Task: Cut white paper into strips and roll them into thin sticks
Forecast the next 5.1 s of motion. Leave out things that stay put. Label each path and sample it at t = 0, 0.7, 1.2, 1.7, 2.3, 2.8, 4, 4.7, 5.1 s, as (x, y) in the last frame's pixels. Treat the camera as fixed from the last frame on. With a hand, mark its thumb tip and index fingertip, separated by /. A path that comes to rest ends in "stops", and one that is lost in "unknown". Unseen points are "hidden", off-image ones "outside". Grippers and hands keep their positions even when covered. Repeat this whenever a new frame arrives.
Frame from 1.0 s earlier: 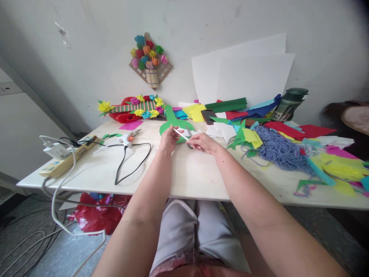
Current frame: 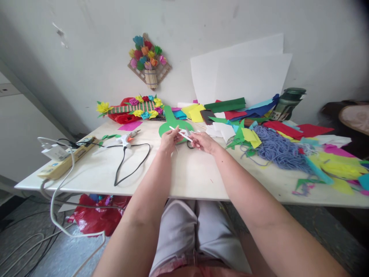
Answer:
thin rolled white paper stick: (181, 134) (180, 133) (202, 120) (204, 130) hidden hidden hidden hidden hidden
black-handled scissors: (189, 143) (189, 143) (189, 143) (189, 143) (191, 138) (192, 137) (192, 135) (196, 134) (197, 131)
left hand: (180, 126)/(181, 130) (179, 125)/(181, 130) (174, 124)/(177, 127) (170, 126)/(174, 128) (167, 126)/(171, 128) (170, 126)/(173, 129) (178, 133)/(179, 132) (184, 133)/(184, 134) (180, 130)/(178, 132)
right hand: (189, 133)/(188, 139) (186, 140)/(187, 144) (206, 129)/(205, 131) (207, 132)/(208, 131) (190, 143)/(194, 140) (194, 142)/(195, 139) (192, 138)/(191, 134) (191, 138)/(191, 134) (193, 136)/(192, 132)

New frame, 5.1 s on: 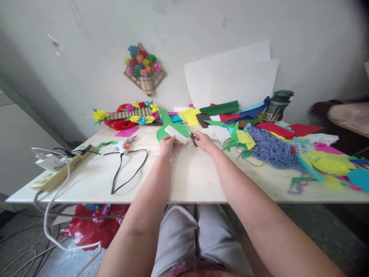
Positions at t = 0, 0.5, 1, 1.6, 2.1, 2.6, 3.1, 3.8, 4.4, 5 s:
black-handled scissors: (191, 136) (192, 136) (191, 137) (190, 140) (189, 142) (189, 143) (189, 144) (188, 144) stops
folded white paper piece: (176, 135) (181, 133) (179, 133) (176, 132) (168, 130) stops
left hand: (177, 135)/(174, 137) (180, 134)/(178, 137) (178, 132)/(177, 135) (175, 131)/(174, 135) (168, 130)/(167, 133) stops
right hand: (189, 140)/(189, 136) (186, 140)/(189, 134) (186, 137)/(189, 135) (184, 141)/(185, 140) (183, 144)/(185, 145) (183, 145)/(187, 147) (183, 147)/(186, 148) (182, 147)/(184, 148) stops

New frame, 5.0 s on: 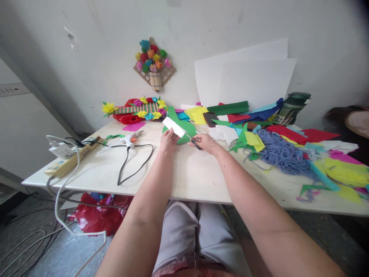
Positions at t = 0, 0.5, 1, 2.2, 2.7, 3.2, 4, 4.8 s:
right hand: (188, 145)/(190, 142) (188, 145)/(190, 138) (189, 145)/(190, 136) stops

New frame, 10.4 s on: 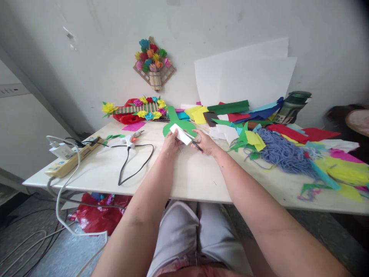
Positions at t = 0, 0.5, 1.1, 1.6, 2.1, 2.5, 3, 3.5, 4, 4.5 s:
black-handled scissors: (193, 141) (192, 141) (191, 140) (192, 140) (194, 142) (195, 142) (195, 142) (203, 133) (200, 131) (216, 123)
folded white paper piece: (181, 134) (181, 134) (181, 134) (182, 134) (183, 136) (184, 136) (183, 136) (177, 132) (184, 133) (195, 136)
left hand: (178, 129)/(179, 129) (178, 128)/(180, 129) (177, 128)/(179, 129) (175, 128)/(179, 129) (177, 129)/(180, 129) (178, 129)/(180, 129) (177, 128)/(179, 128) (169, 127)/(170, 127) (180, 128)/(178, 128) (191, 138)/(191, 134)
right hand: (192, 146)/(191, 131) (191, 146)/(190, 131) (190, 145)/(190, 131) (191, 145)/(190, 131) (193, 147)/(192, 131) (194, 147)/(193, 130) (194, 147)/(192, 131) (198, 138)/(199, 135) (191, 138)/(198, 132) (205, 126)/(211, 124)

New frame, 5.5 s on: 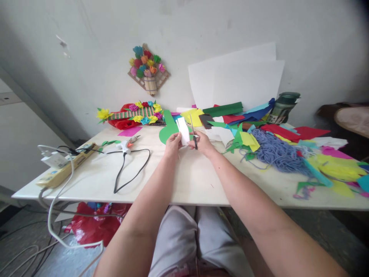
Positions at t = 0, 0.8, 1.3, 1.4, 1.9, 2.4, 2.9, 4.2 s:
black-handled scissors: (194, 135) (194, 139) (194, 144) (193, 145) (191, 148) stops
folded white paper piece: (183, 130) (181, 136) (170, 134) stops
left hand: (181, 132)/(181, 135) (178, 133)/(175, 137) (166, 132)/(164, 133) stops
right hand: (185, 143)/(189, 135) (190, 146)/(191, 141) (192, 149)/(196, 151) (191, 150)/(196, 152) (189, 153)/(194, 153) (188, 153)/(193, 154) (187, 152)/(193, 153) (188, 153)/(189, 153)

